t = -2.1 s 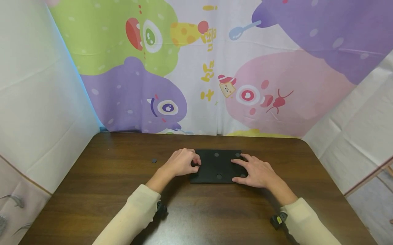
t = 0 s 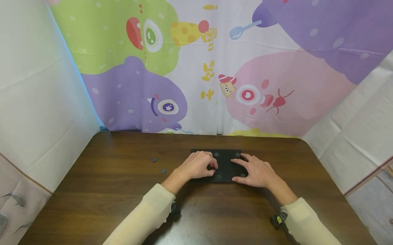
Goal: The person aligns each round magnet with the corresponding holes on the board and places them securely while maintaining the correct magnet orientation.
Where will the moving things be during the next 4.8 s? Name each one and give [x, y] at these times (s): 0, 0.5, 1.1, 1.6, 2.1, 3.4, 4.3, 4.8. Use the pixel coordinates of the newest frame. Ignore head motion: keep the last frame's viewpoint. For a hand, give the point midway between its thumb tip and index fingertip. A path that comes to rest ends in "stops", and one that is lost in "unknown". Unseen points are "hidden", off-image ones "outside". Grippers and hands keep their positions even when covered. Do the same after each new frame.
small round gray magnet: [216, 169] [218, 172] [220, 174] stops
left hand: [213, 168] [215, 170] [217, 172] [218, 173] [218, 174] [218, 174] [218, 173] [216, 171]

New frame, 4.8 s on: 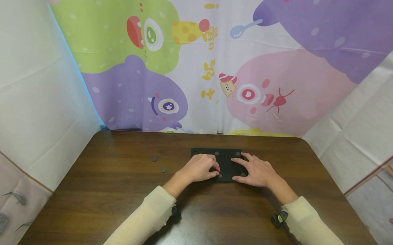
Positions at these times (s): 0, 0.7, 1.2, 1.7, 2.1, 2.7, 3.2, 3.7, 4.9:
left hand: [216, 170] [210, 170] [206, 168] [199, 166] [195, 166] [190, 167] [184, 167] [179, 166] [168, 156]

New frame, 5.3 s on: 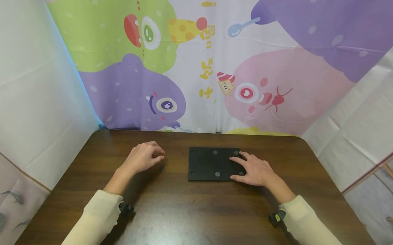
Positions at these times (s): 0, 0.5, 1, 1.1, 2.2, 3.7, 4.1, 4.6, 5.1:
left hand: [164, 154] [162, 155] [160, 155] [160, 155] [159, 157] [155, 158] stops

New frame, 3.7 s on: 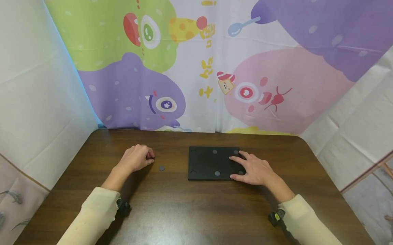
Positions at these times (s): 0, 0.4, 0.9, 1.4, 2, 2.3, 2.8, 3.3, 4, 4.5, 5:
small round gray magnet: [153, 158] [153, 158] [153, 158] [155, 157] [159, 160] [161, 161] [166, 162] [171, 165] [177, 165] [180, 166] [183, 166]
left hand: [155, 158] [154, 158] [154, 158] [155, 157] [159, 159] [161, 160] [166, 161] [171, 164] [176, 164] [179, 164] [182, 165]

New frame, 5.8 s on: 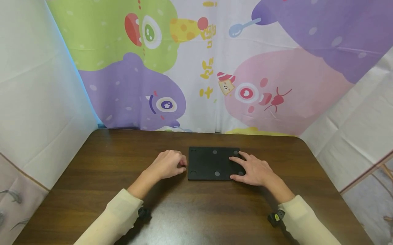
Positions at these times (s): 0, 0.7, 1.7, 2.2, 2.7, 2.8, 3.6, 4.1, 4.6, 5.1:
small round gray magnet: [185, 167] [190, 168] [195, 171] stops
left hand: [184, 166] [189, 166] [194, 171] [193, 172] [193, 173] [193, 173] [192, 171] [189, 165] [181, 161] [173, 159]

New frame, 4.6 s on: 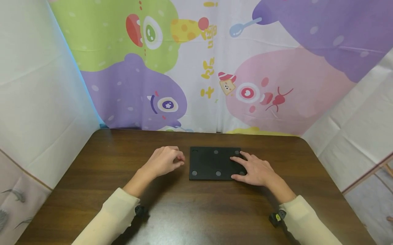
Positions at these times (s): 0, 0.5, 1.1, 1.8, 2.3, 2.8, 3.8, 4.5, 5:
small round gray magnet: hidden hidden hidden hidden [163, 168] [164, 168] [164, 168] [168, 164] [171, 162]
left hand: [182, 161] [174, 159] [170, 159] [166, 165] [166, 166] [165, 167] [164, 166] [167, 161] [170, 159]

